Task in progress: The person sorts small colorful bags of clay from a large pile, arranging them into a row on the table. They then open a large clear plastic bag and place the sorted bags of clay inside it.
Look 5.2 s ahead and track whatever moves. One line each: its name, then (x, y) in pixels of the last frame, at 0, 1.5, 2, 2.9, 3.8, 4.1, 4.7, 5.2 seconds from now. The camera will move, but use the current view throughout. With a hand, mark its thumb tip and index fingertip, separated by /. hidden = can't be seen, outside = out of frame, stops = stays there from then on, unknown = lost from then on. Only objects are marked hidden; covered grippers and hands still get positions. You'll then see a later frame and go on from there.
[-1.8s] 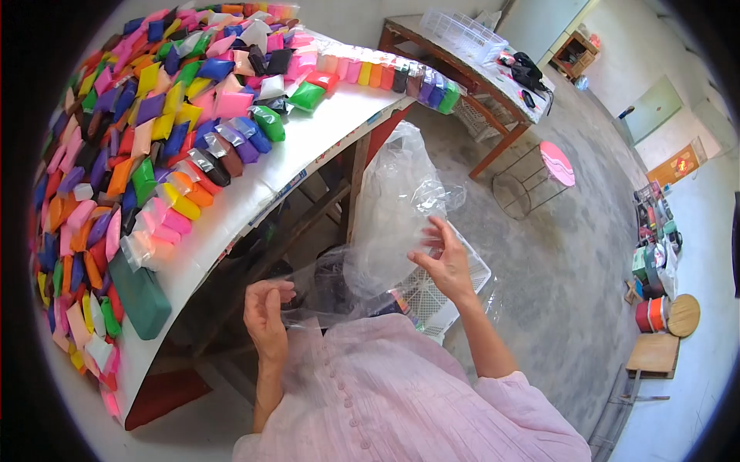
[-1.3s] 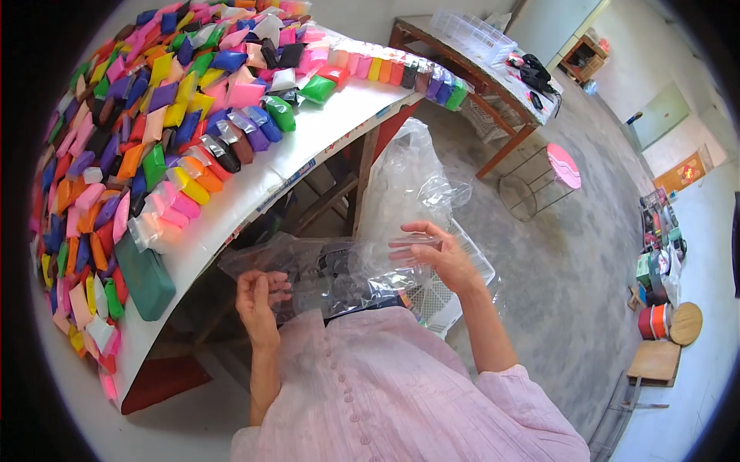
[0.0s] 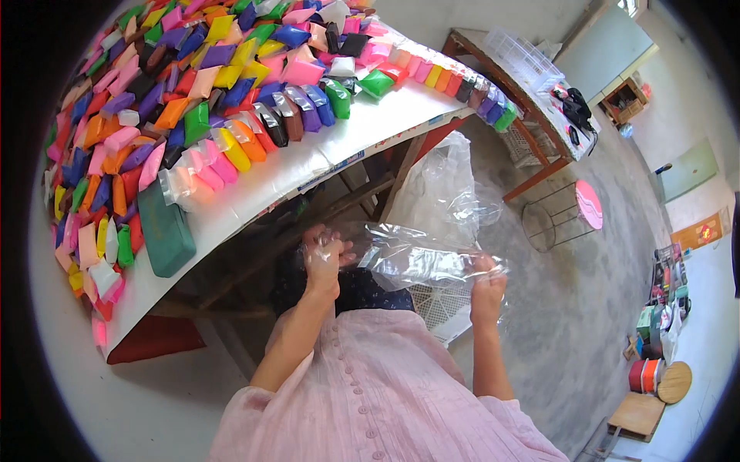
clear plastic bag: (407, 263) (370, 259) (317, 199) (275, 201) (232, 207) (257, 217) (271, 226) (388, 165)
purple, blue and green clay packets: (319, 105) (319, 105) (319, 105) (319, 105) (318, 101) (321, 97) (342, 105) (539, 167)
left hand: (340, 246)/(326, 226) (240, 232)/(254, 217) (261, 251)/(260, 239) (317, 199)/(315, 178) (232, 190)/(222, 172) (277, 211)/(271, 187) (307, 203)/(302, 193) (459, 151)/(460, 140)
right hand: (473, 254)/(461, 255) (497, 233)/(503, 225) (429, 156)/(431, 146) (379, 174)/(381, 138) (312, 123)/(316, 78) (312, 113)/(324, 73) (331, 107)/(351, 77) (551, 160)/(551, 155)

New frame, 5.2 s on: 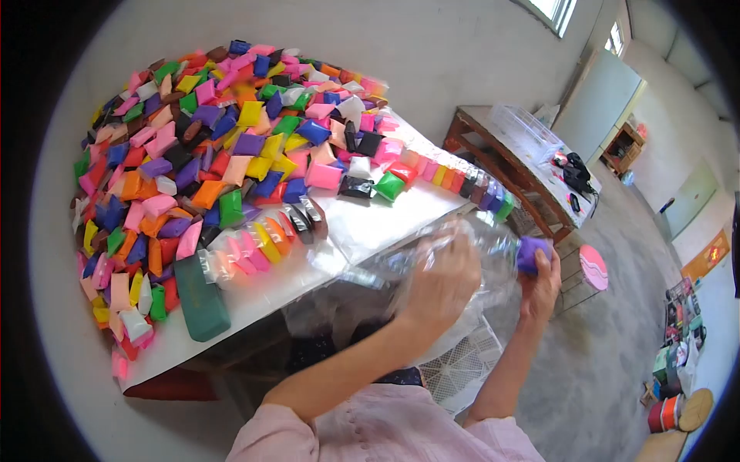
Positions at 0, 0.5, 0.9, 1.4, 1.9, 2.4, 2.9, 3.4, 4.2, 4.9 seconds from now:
clear plastic bag: (399, 271) (399, 221) (400, 215) (395, 213) (394, 208) (392, 205) (393, 199) (391, 201) (384, 209) (382, 207)
purple, blue and green clay packets: (532, 255) (480, 293) (457, 291) (426, 232) (418, 206) (426, 203) (422, 191) (429, 195) stops
left hand: (457, 257)/(458, 248) (442, 228)/(439, 218) (445, 233)/(428, 199) (414, 236)/(416, 207) (402, 232)/(402, 211) (400, 211)/(401, 198) (401, 212)/(403, 196) (410, 220)/(410, 209) (418, 220)/(411, 200) (416, 224)/(408, 205)
right hand: (541, 250)/(543, 243) (495, 294)/(496, 273) (469, 293)/(475, 267) (432, 228)/(442, 211) (410, 206)/(440, 187) (418, 212)/(455, 199) (420, 210)/(447, 200) (417, 213)/(443, 204) (436, 242)/(438, 231) (336, 233)/(331, 195)

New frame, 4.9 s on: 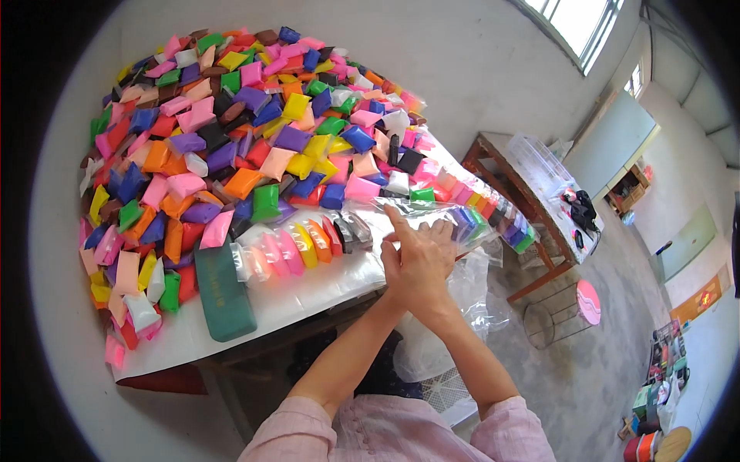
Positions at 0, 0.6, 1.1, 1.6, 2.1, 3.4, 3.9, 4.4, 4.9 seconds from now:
clear plastic bag: (416, 225) (421, 228) (418, 221) (417, 221) (417, 221) (417, 219) (420, 225) (426, 216) (417, 210)
red, black and brown clay packets: (345, 233) (345, 233) (344, 234) (345, 234) (345, 230) (343, 227) (408, 253) (460, 235) (446, 216)
left hand: (447, 246)/(441, 227) (449, 244)/(443, 215) (450, 245)/(444, 216) (450, 245)/(444, 215) (451, 248)/(444, 217) (452, 246)/(446, 217) (445, 255)/(440, 230) (454, 250)/(453, 231) (456, 257)/(454, 237)
right hand: (385, 248)/(386, 210) (392, 207)/(392, 201) (365, 234)/(369, 220) (357, 227)/(364, 211) (338, 233)/(363, 222) (336, 233)/(364, 226) (408, 255)/(429, 238) (457, 238)/(487, 221) (445, 218)/(474, 207)

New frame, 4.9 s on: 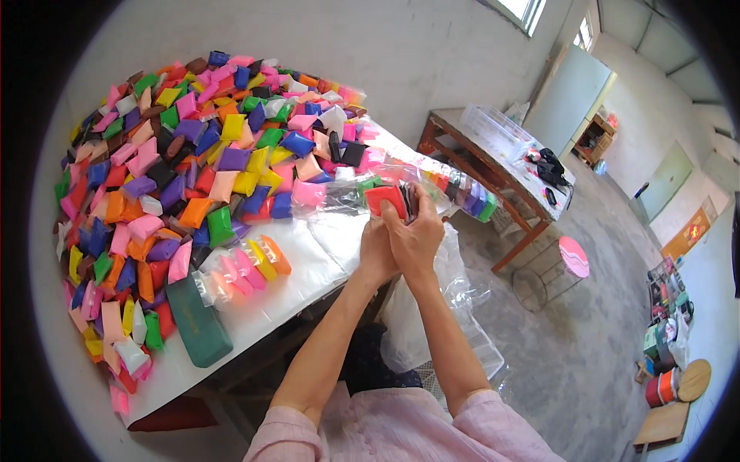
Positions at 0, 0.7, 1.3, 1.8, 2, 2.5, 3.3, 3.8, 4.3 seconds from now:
clear plastic bag: (364, 201) (370, 198) (374, 202) (376, 206) (377, 207) (377, 207) (347, 224) (349, 225) (357, 218)
left hand: (413, 239)/(407, 219) (362, 192)/(369, 196) (368, 203)/(366, 211) (387, 215)/(372, 209) (387, 216)/(374, 210) (383, 216)/(371, 210) (386, 219)/(372, 209) (385, 219)/(371, 207) (383, 219)/(374, 212)
right hand: (388, 203)/(418, 185) (394, 215)/(419, 196) (381, 217)/(412, 198) (388, 229)/(412, 210) (388, 229)/(405, 214) (398, 225)/(406, 219) (239, 271)/(267, 235) (250, 266)/(264, 228) (250, 268)/(268, 233)

